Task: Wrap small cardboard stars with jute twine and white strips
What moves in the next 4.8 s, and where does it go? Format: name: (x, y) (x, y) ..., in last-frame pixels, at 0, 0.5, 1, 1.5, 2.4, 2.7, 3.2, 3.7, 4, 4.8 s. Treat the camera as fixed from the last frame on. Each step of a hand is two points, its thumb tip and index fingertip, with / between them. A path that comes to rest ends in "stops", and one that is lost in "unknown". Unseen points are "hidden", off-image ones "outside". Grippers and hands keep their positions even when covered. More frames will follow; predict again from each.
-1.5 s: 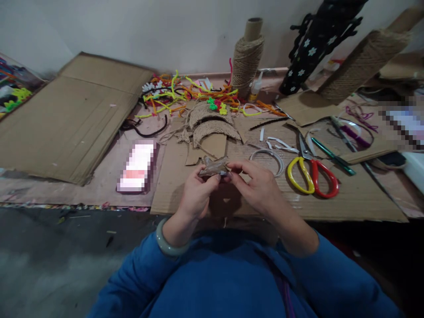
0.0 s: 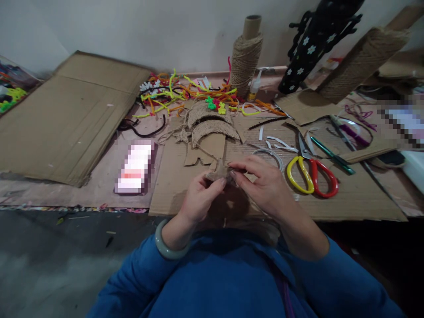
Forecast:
small twine-wrapped cardboard star with white strip: (220, 173) (219, 172) (215, 171) (231, 180) (228, 179) (228, 179) (230, 180) (229, 180) (229, 180) (229, 185)
left hand: (226, 178)/(225, 181) (225, 175)/(226, 174) (222, 175)/(224, 175) (229, 183)/(230, 178) (230, 183)/(226, 177) (229, 182)/(225, 176) (231, 184)/(228, 178) (230, 184)/(229, 179) (229, 183)/(227, 177) (233, 185)/(226, 180)
right hand: (236, 171)/(227, 168) (237, 169)/(232, 170) (232, 173)/(223, 174) (241, 172)/(237, 175) (233, 177)/(228, 175) (233, 181)/(228, 178) (235, 172)/(231, 176) (234, 173)/(232, 179) (235, 169)/(231, 174) (235, 173)/(229, 174)

